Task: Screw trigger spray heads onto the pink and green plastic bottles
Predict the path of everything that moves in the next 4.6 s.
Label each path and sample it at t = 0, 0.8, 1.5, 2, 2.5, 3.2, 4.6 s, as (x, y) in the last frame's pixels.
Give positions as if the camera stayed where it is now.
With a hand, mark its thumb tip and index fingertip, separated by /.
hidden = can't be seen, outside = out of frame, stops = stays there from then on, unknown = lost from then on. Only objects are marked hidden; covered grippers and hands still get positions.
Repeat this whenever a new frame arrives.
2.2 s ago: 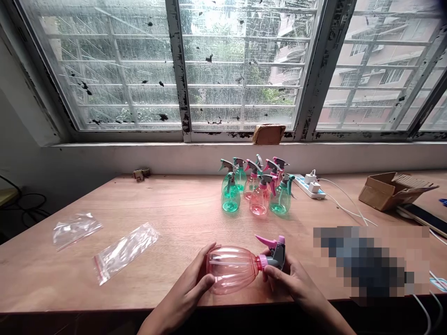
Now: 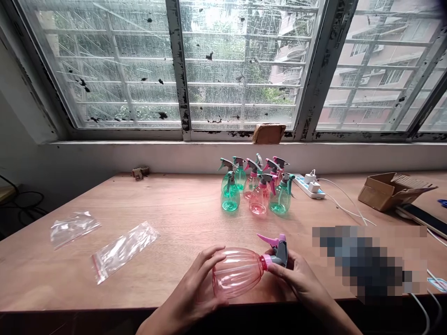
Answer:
pink plastic bottle: (237, 272) (229, 253) (239, 264) (237, 249) (247, 211) (256, 210) (245, 206)
pink and grey spray head: (278, 253) (258, 222) (247, 226) (244, 215) (243, 185) (251, 190) (248, 185)
left hand: (226, 302)/(227, 257) (224, 277)/(216, 240) (230, 288)/(231, 250) (223, 275)/(224, 249) (227, 280)/(230, 257) (227, 284)/(231, 260) (225, 285)/(229, 266)
right hand: (268, 264)/(267, 258) (267, 255)/(263, 257) (260, 272)/(254, 246) (236, 324)/(225, 287) (228, 266)/(223, 238) (245, 257)/(240, 232) (241, 212)/(252, 216)

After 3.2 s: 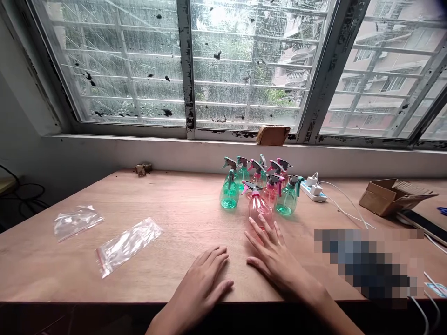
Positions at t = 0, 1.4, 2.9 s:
pink plastic bottle: (258, 210) (247, 206) (246, 197)
pink and grey spray head: (254, 190) (251, 184) (251, 178)
right hand: (248, 256)/(244, 231) (244, 211)/(255, 215) unknown

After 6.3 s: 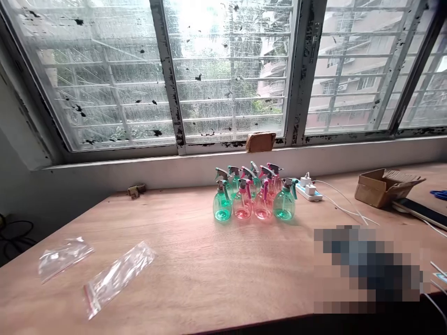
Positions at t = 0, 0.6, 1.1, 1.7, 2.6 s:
pink plastic bottle: (242, 207) (242, 210) (244, 226) (233, 274) (208, 244)
pink and grey spray head: (244, 187) (243, 188) (288, 248) (277, 268) (318, 240)

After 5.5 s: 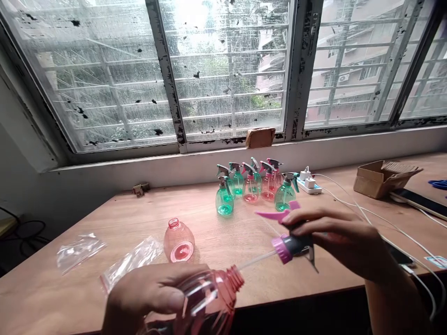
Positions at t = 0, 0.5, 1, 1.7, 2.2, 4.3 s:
pink plastic bottle: hidden (135, 218) (163, 222) stops
pink and grey spray head: (293, 242) (299, 233) (302, 229) stops
green plastic bottle: (285, 198) (285, 198) (284, 198) (217, 244) (188, 266) (136, 241)
teal and grey spray head: (292, 178) (292, 178) (290, 176) (275, 213) (257, 223) (291, 228)
green plastic bottle: (224, 202) (224, 202) (224, 202) (224, 202) (224, 202) (215, 194)
teal and grey spray head: (223, 182) (223, 182) (223, 182) (223, 182) (223, 182) (234, 174)

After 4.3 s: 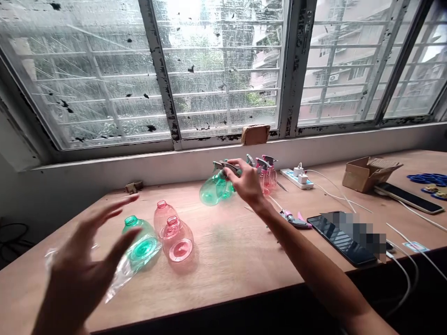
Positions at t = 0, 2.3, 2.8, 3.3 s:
green plastic bottle: (213, 190) (168, 256) (166, 253) (166, 253)
teal and grey spray head: (231, 170) (288, 199) (283, 223) hidden
left hand: (145, 224)/(134, 199) (163, 270)/(171, 236) unknown
right hand: (227, 170)/(228, 166) (294, 203)/(289, 202) (281, 204)/(271, 199) (239, 165)/(241, 162)

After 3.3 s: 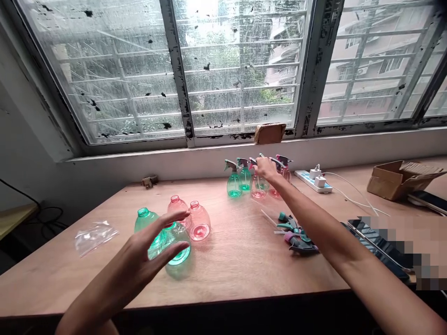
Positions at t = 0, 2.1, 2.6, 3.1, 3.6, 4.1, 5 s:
pink plastic bottle: (258, 187) (129, 207) (135, 215) (138, 220) stops
pink and grey spray head: (256, 166) (310, 221) (313, 214) (296, 223) (296, 223) hidden hidden
pink plastic bottle: (275, 190) (275, 190) (275, 190) (277, 185) (263, 176) (230, 250) (218, 284)
pink and grey spray head: (276, 164) (276, 164) (276, 164) (278, 165) (272, 159) (270, 216) hidden
left hand: (186, 245)/(187, 215) (120, 221)/(121, 187) unknown
right hand: (251, 164)/(253, 161) (324, 221)/(310, 204) (300, 202)/(300, 205) (279, 177)/(282, 171) (267, 159)/(270, 160) (257, 220)/(264, 222) unknown

